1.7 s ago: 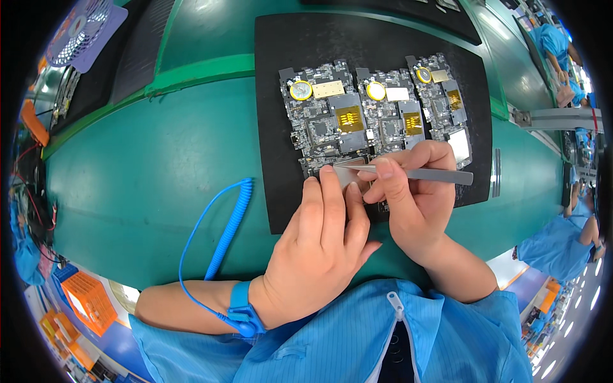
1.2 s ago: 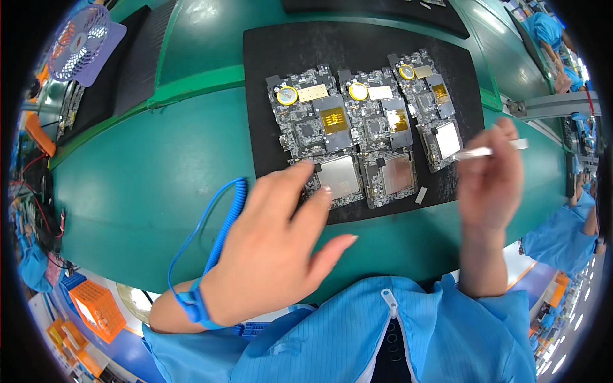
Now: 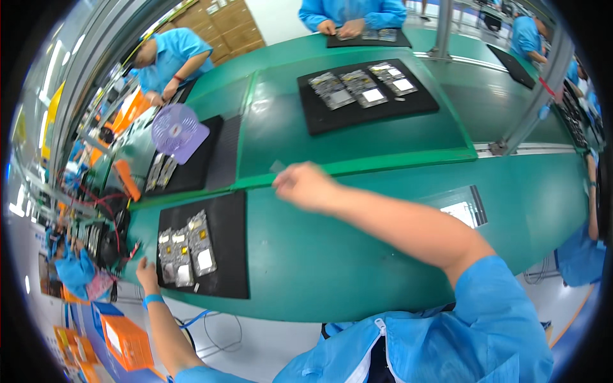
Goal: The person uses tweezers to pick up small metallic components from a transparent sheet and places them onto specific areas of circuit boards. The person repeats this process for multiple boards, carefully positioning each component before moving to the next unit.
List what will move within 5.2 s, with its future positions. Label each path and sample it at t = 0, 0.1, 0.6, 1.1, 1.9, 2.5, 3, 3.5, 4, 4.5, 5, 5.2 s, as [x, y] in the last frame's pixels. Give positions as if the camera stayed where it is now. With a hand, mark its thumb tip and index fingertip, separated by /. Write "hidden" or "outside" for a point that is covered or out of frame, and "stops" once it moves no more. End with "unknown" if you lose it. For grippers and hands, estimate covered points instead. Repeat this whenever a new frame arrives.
metal tweezers: [280, 169] [357, 107] [426, 98] [465, 209] [502, 204] [503, 196] [447, 186] [444, 186] [445, 185] [449, 195] [449, 210] [480, 191]
black foam tray with three circuit boards: [364, 93] [364, 93] [360, 95] [389, 205] [371, 217] stops
small dark square pad: hidden hidden hidden hidden hidden [478, 205] [415, 205] stops
left hand: [148, 260]/[145, 255] [154, 246]/[151, 239] [295, 123]/[292, 124] [363, 274]/[373, 252] [475, 261]/[480, 225] [473, 271]/[477, 231] [435, 256]/[424, 219] [436, 255]/[423, 219] [436, 254]/[425, 221] [436, 260]/[425, 220] [435, 258]/[423, 221] [435, 257]/[429, 220]
right hand: [289, 185]/[287, 180] [362, 120]/[362, 112] [415, 113]/[423, 113] [458, 225]/[457, 216] [492, 198]/[499, 202] [500, 184]/[502, 189] [437, 179]/[448, 180] [436, 178]/[446, 177] [436, 179]/[446, 177] [436, 194]/[451, 188] [432, 208]/[446, 203] [474, 186]/[485, 186]

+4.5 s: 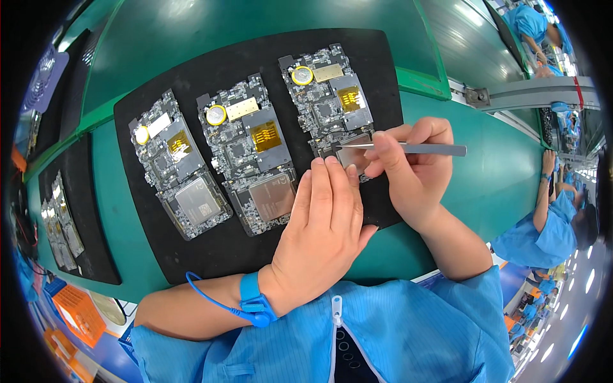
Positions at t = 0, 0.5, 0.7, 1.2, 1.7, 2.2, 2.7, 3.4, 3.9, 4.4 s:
metal tweezers: [404, 148] [400, 178] [453, 155] [468, 185] [476, 189] [327, 152] [322, 156] [321, 155] [326, 195] [317, 214]
small dark square pad: hidden hidden hidden [429, 185] [437, 183] [254, 185] [255, 185] [257, 183] [245, 190] [249, 189]
left hand: [359, 232]/[350, 174] [357, 229]/[347, 174] [357, 230]/[357, 177] [408, 243]/[425, 196] [412, 248]/[426, 198] [297, 254]/[272, 210] [303, 256]/[275, 210] [304, 255]/[277, 212] [303, 258]/[273, 213] [304, 254]/[271, 215]
right hand: [380, 139]/[410, 136] [367, 163]/[397, 164] [448, 145]/[463, 150] [462, 173]/[471, 178] [477, 175]/[483, 183] [305, 143]/[333, 142] [300, 142]/[329, 141] [297, 142]/[326, 140] [290, 185]/[325, 182] [269, 197]/[298, 194]

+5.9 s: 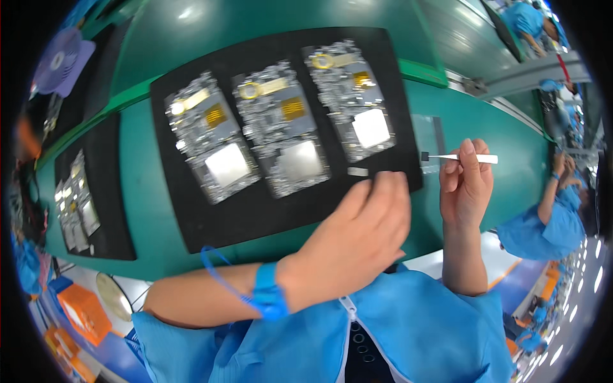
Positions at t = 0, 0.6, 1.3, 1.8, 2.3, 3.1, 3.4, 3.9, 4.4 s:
metal tweezers: [464, 158] [267, 129] [262, 128] [263, 131] [258, 144] [268, 146] [503, 101] [435, 74] [116, 160]
black foam tray with three circuit boards: [285, 136] [285, 136] [285, 136] [285, 136] [285, 136] [285, 136] [285, 136] [203, 167] [93, 183]
small dark square pad: [424, 156] [206, 161] [202, 160] [210, 156] [201, 160] [204, 157] [204, 157] hidden hidden
left hand: [386, 251]/[397, 197] [275, 222]/[240, 181] [273, 222]/[243, 181] [270, 223]/[243, 181] [273, 215]/[243, 184] [266, 221]/[239, 180] [202, 246]/[169, 208] [109, 248]/[106, 218] [57, 219]/[55, 213]
right hand: [466, 142]/[469, 153] [241, 122]/[269, 116] [239, 122]/[267, 117] [240, 127]/[266, 120] [233, 145]/[257, 136] [239, 145]/[262, 140] [465, 80]/[456, 74] [394, 87]/[407, 95] [118, 183]/[132, 167]

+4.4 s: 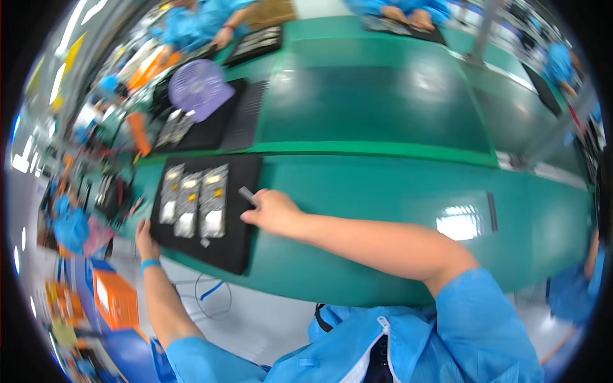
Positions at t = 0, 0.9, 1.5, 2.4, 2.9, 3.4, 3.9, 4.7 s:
metal tweezers: [250, 197] [507, 185] [507, 187] [519, 184] [519, 180] [525, 183] [512, 172] [495, 98]
black foam tray with three circuit boards: [404, 29] [404, 29] [404, 29] [404, 29] [404, 29] [404, 29] [404, 29] [387, 84]
small dark square pad: hidden hidden hidden [505, 180] [504, 177] hidden hidden [499, 88]
left hand: [146, 220]/[144, 216] [480, 234]/[487, 207] [480, 234]/[485, 206] unknown
right hand: [249, 214]/[261, 207] [500, 177]/[501, 184] [499, 179]/[501, 186] [527, 179]/[520, 181] [523, 174]/[517, 179] [530, 180]/[523, 185] [519, 166]/[515, 167] [490, 106]/[490, 101]

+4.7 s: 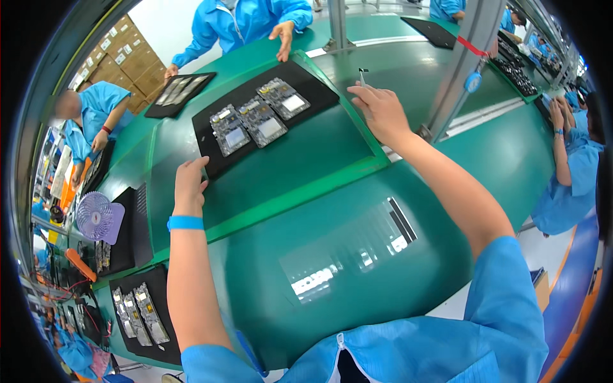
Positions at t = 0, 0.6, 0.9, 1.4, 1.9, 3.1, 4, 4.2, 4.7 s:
metal tweezers: [364, 84] [362, 88] [397, 144] [368, 228] [337, 263] [335, 246] [334, 245] [334, 247] [334, 268]
black foam tray with three circuit boards: [261, 117] [267, 127] [277, 236] [267, 264] stops
small dark square pad: [364, 70] [353, 129] [344, 170] [325, 248] [295, 287] [300, 273] [298, 273] [297, 273] [292, 277]
left hand: [208, 156]/[200, 159] [238, 189]/[220, 175] [223, 322]/[207, 284] [303, 327]/[283, 294] [313, 308]/[295, 290] [327, 313]/[318, 304] [321, 309]/[315, 300] [323, 311]/[315, 297] [319, 312]/[314, 306]
right hand: [359, 97]/[359, 91] [350, 87]/[354, 86] [386, 145]/[374, 125] [379, 212]/[370, 219] [342, 254]/[343, 249] [332, 235]/[336, 229] [330, 237]/[335, 231] [330, 240]/[335, 233] [329, 269]/[336, 261]

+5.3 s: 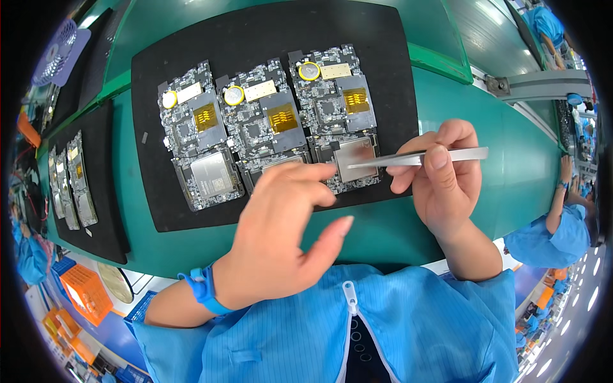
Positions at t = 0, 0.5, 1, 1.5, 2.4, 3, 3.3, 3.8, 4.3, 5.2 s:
metal tweezers: [419, 159] [399, 182] [375, 148] [326, 122] [325, 120] [334, 165] [333, 167] [337, 148] [341, 141] [334, 130]
small dark square pad: hidden [315, 204] [291, 177] [273, 167] [269, 162] [264, 167] [266, 168] [274, 166] [281, 169] [276, 165]
left hand: [330, 215]/[326, 203] [311, 216]/[308, 208] [272, 231]/[266, 193] [277, 222]/[271, 193] [274, 225]/[271, 194] [269, 228]/[270, 200] [270, 224]/[271, 201] stops
right hand: [434, 155]/[435, 143] [412, 179]/[417, 157] [387, 127]/[386, 118] [322, 100]/[331, 102] [319, 100]/[325, 100] [324, 166]/[336, 160] [333, 172]/[349, 153] [336, 140]/[350, 118] [347, 122]/[356, 110] [330, 111]/[341, 101]

